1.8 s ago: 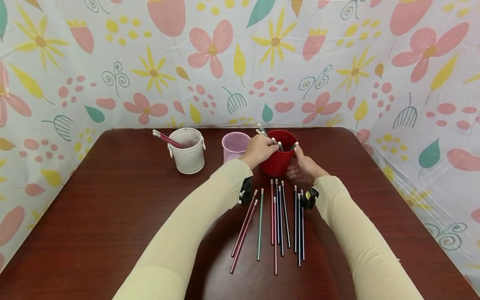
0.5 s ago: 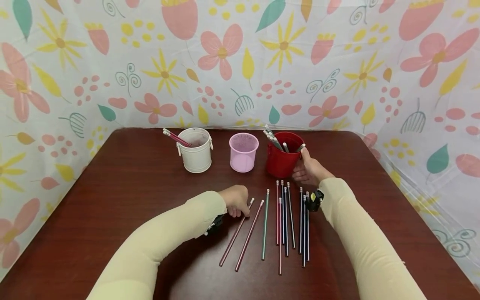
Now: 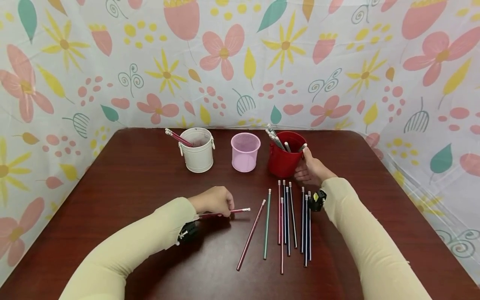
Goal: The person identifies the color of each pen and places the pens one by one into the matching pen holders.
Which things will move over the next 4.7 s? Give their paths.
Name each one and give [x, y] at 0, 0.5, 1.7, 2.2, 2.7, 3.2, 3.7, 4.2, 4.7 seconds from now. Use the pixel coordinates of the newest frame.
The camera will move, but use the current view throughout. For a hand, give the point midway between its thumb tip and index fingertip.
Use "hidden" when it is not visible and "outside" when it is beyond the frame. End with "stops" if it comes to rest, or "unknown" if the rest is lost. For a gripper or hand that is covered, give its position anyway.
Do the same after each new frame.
red pencil with white eraser: [221, 213] [212, 184] [161, 106] [182, 128] [180, 139] [180, 138] [181, 138] hidden hidden
left hand: [236, 213] [224, 188] [164, 101] [185, 122] [183, 136] [185, 136] [185, 141] [217, 165] [264, 211]

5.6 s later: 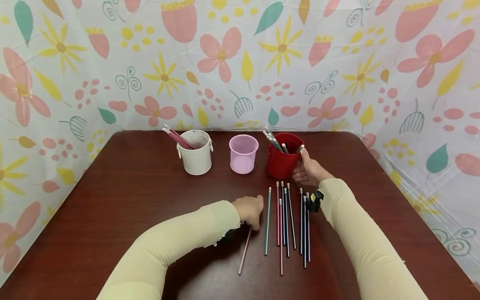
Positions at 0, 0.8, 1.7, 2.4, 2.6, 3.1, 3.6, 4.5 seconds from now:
red pencil with white eraser: [247, 242] [232, 221] [218, 156] [158, 100] [161, 110] [173, 126] [179, 135] [181, 139]
left hand: [264, 218] [243, 220] [226, 154] [164, 96] [166, 106] [177, 122] [187, 132] [186, 140]

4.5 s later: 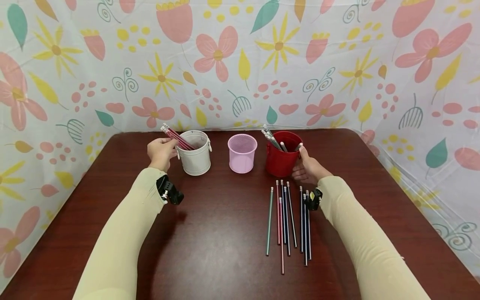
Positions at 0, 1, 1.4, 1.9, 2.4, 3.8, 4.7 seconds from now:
green pencil with white eraser: [270, 221] [270, 221] [270, 221] [270, 221] [269, 221] [254, 176] [262, 115]
left hand: [184, 140] [186, 147] [215, 161] [267, 207] [274, 212] [261, 178] [272, 116]

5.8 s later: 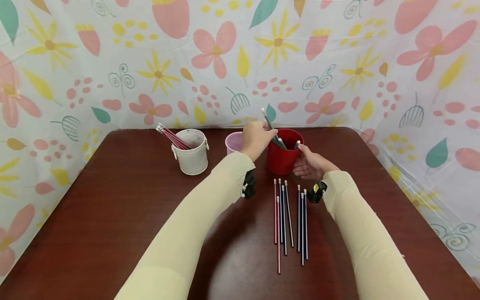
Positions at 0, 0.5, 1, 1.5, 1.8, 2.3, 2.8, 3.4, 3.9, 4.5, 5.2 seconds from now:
green pencil with white eraser: [273, 132] [280, 135] [285, 141] [279, 140] [276, 140] hidden hidden hidden hidden hidden hidden
red pencil with white eraser: [275, 211] [275, 211] [275, 211] [275, 211] [275, 211] [275, 211] [278, 212] [278, 212] [268, 215] [255, 211] [219, 186]
left hand: [284, 130] [290, 132] [293, 138] [285, 145] [283, 148] [281, 186] [282, 204] [284, 208] [277, 211] [259, 214] [225, 190]

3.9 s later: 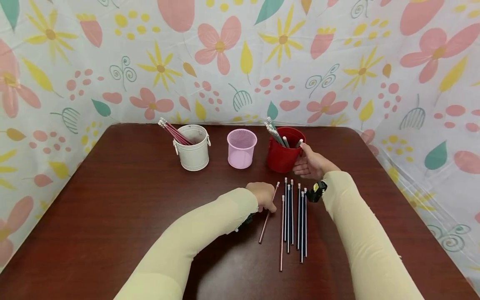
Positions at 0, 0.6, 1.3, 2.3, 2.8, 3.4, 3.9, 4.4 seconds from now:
red pencil with white eraser: [269, 212] [256, 208] [221, 183] [165, 102] [177, 117] [180, 122] [181, 132] [178, 132]
left hand: [278, 209] [260, 211] [227, 187] [181, 107] [190, 122] [193, 131] [190, 134] [184, 137]

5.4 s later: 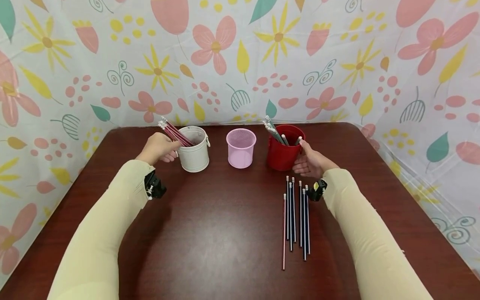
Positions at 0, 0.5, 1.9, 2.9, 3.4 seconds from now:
red pencil with white eraser: [284, 232] [284, 232] [283, 237] [210, 154] [163, 95]
left hand: [186, 149] [248, 190] [289, 218] [216, 150] [173, 97]

